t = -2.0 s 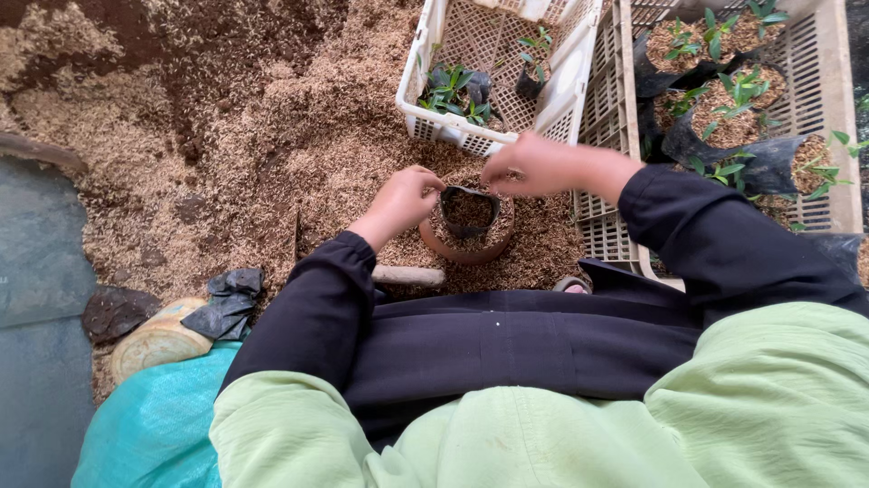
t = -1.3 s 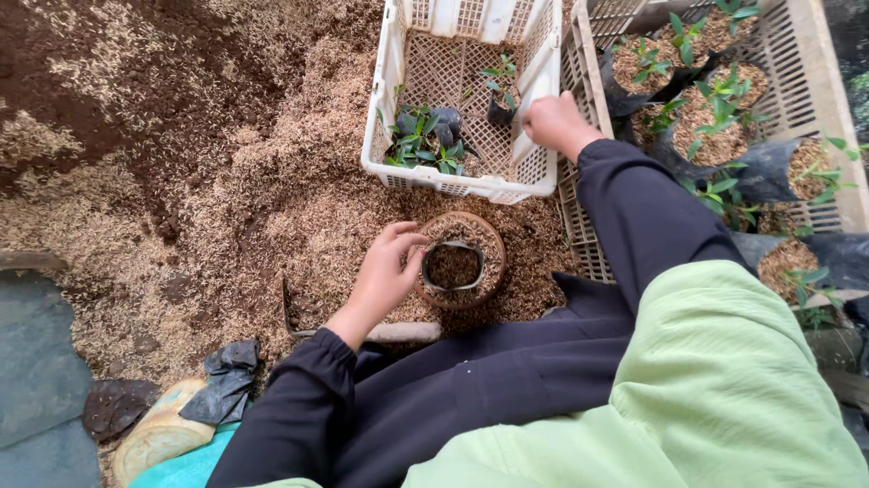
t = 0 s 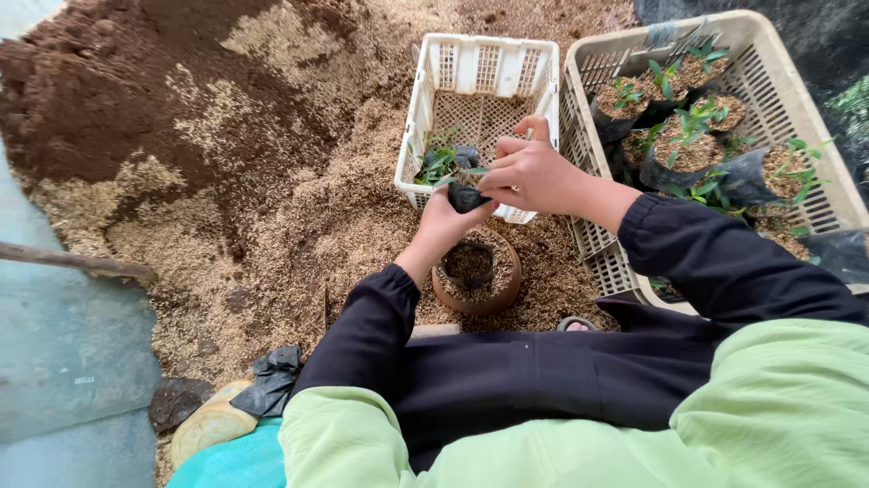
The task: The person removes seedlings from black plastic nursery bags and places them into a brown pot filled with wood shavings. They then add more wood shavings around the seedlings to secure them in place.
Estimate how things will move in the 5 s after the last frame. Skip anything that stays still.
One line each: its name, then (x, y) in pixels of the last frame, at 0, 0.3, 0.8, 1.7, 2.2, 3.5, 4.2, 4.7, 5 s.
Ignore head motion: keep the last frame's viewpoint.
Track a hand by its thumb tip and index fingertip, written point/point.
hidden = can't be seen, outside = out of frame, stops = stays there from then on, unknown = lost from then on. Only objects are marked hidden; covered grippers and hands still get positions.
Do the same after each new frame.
green seedling with root ball: (463, 190) (445, 183) (440, 188) (412, 190) (383, 191) (361, 193) (386, 213) (427, 236) (449, 247)
small black plastic nursery bag: (466, 198) (452, 185) (450, 188) (423, 187) (389, 187) (356, 136) outside hidden hidden
left hand: (494, 206)/(472, 195) (475, 181)/(473, 182) (459, 189)/(455, 172) (393, 169)/(402, 162) (350, 172)/(375, 167) (317, 188)/(352, 168) (361, 204)/(396, 190) (409, 212)/(439, 211) (435, 224)/(444, 220)
right hand: (487, 193)/(490, 191) (495, 198)/(486, 155) (465, 208)/(466, 182) (426, 212)/(423, 166) (397, 201)/(390, 177) (371, 104)/(372, 102) outside (687, 267)/(680, 252) (471, 258)/(465, 229)

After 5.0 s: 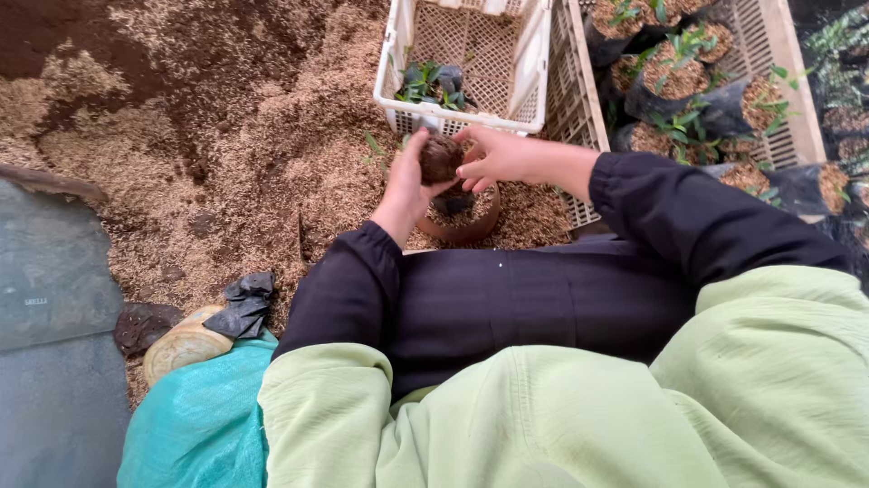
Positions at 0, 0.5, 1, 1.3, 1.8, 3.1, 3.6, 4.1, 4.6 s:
green seedling with root ball: (436, 160) (451, 160) (451, 170) stops
left hand: (423, 134)/(431, 132) (451, 167)/(440, 150) (455, 180)/(434, 157) (450, 187)/(436, 165) (442, 189)/(437, 169) (448, 191)/(440, 186) (437, 195)/(443, 186) (302, 157)/(301, 149) (356, 159)/(351, 149)
right hand: (460, 170)/(454, 141) (461, 176)/(451, 170) (464, 184)/(466, 155) (465, 191)/(457, 161) (469, 188)/(453, 166) (461, 193)/(454, 169) (467, 188)/(450, 163) (396, 182)/(392, 178) (347, 228)/(340, 197)

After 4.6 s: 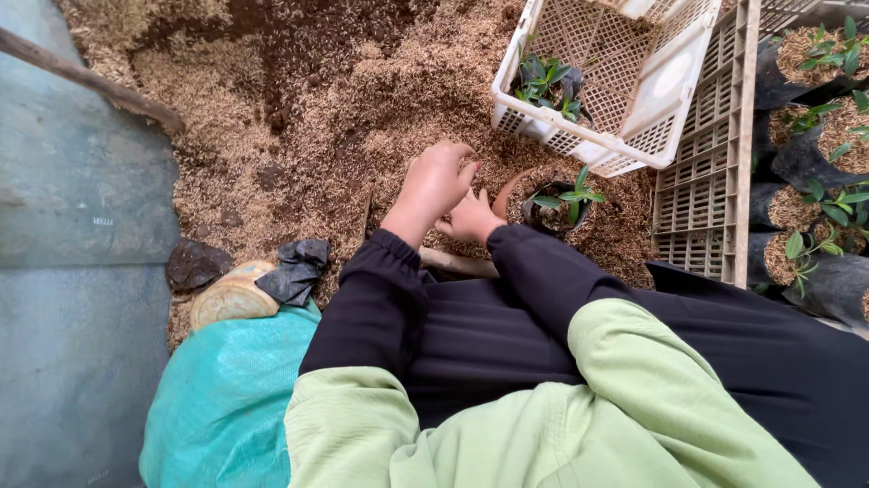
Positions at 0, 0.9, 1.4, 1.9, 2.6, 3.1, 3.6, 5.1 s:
white plastic basket: (607, 76) (607, 76) (607, 76) (607, 76) (607, 76) (607, 76) (607, 76) (617, 55)
left hand: (475, 165)/(469, 151) (534, 202)/(550, 190) (563, 225)/(565, 192) (577, 217)/(574, 192) (562, 220)/(572, 206) (558, 229)/(570, 210) (557, 230)/(566, 213) (563, 218)/(576, 200)
right hand: (432, 227)/(431, 192) (480, 262)/(474, 256) (646, 249)/(639, 237) (629, 197)/(633, 163) (589, 197)/(580, 175) (593, 210)/(566, 183) (590, 202)/(562, 194) (607, 167)/(565, 147)

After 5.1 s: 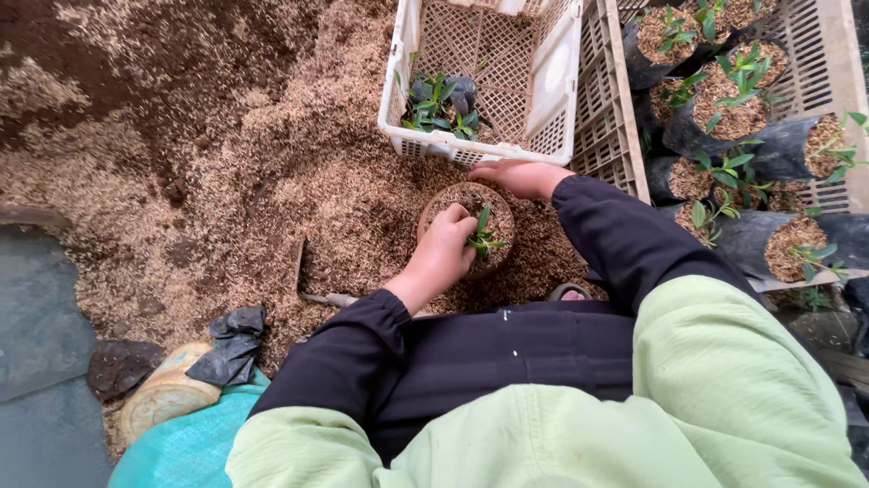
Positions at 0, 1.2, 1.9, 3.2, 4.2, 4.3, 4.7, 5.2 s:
left hand: (469, 250)/(477, 230) (474, 250)/(480, 236) (464, 243)/(467, 225) (471, 239)/(470, 227) (472, 239)/(471, 226) (470, 244)/(472, 229) (456, 264)/(462, 220) (461, 258)/(460, 217)
right hand: (508, 180)/(462, 170) (510, 200)/(497, 180) (495, 231)/(466, 220) (495, 228)/(475, 213) (519, 265)/(481, 257) (523, 254)/(487, 244) (505, 202)/(482, 201) (507, 252)/(485, 205)

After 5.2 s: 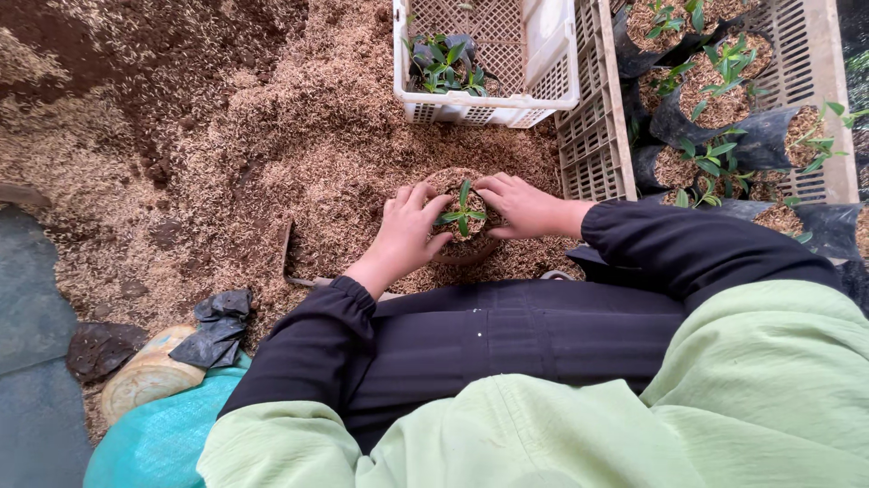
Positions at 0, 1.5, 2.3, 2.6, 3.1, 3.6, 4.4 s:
left hand: (446, 239)/(447, 197) (450, 230)/(463, 212) (449, 228)/(461, 209) (450, 225)/(460, 205) (437, 209)/(451, 202) (443, 191)/(441, 183) (456, 242)/(440, 210)
right hand: (493, 236)/(472, 188) (469, 204)/(453, 199) (482, 217)/(471, 208) (482, 218)/(468, 211) (522, 175)/(495, 168) (507, 189)/(487, 169) (475, 206)/(444, 201)

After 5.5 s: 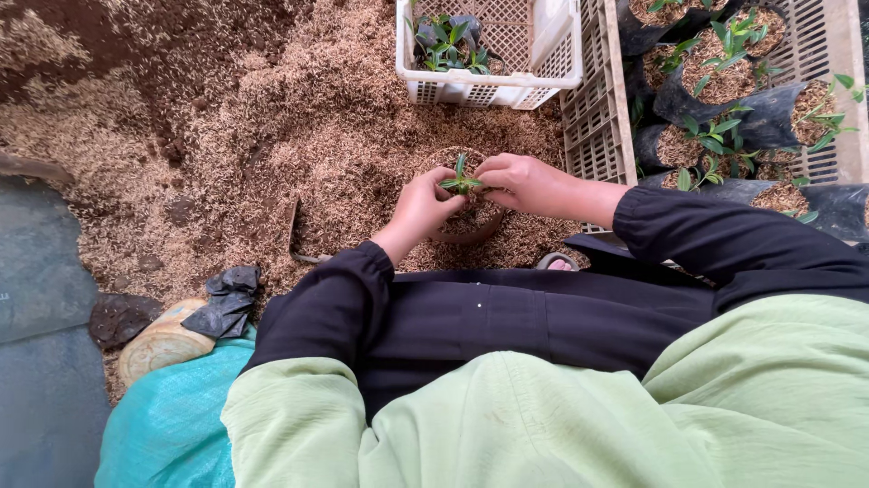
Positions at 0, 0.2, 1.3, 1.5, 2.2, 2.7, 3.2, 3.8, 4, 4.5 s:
left hand: (461, 201)/(456, 178) (459, 188)/(461, 178) (434, 202)/(445, 181) (427, 195)/(441, 176) (410, 213)/(431, 197) (436, 231)/(448, 208) (436, 216)/(443, 206) (415, 207)/(431, 202) (428, 165)/(429, 156) (447, 164)/(454, 160)
right hand: (487, 202)/(474, 188) (487, 209)/(477, 197) (498, 216)/(469, 207) (484, 192)/(475, 182) (484, 198)/(472, 189) (486, 209)/(463, 204) (486, 202)/(462, 198) (490, 183)/(469, 183) (470, 162)/(466, 155) (458, 172)/(457, 174)

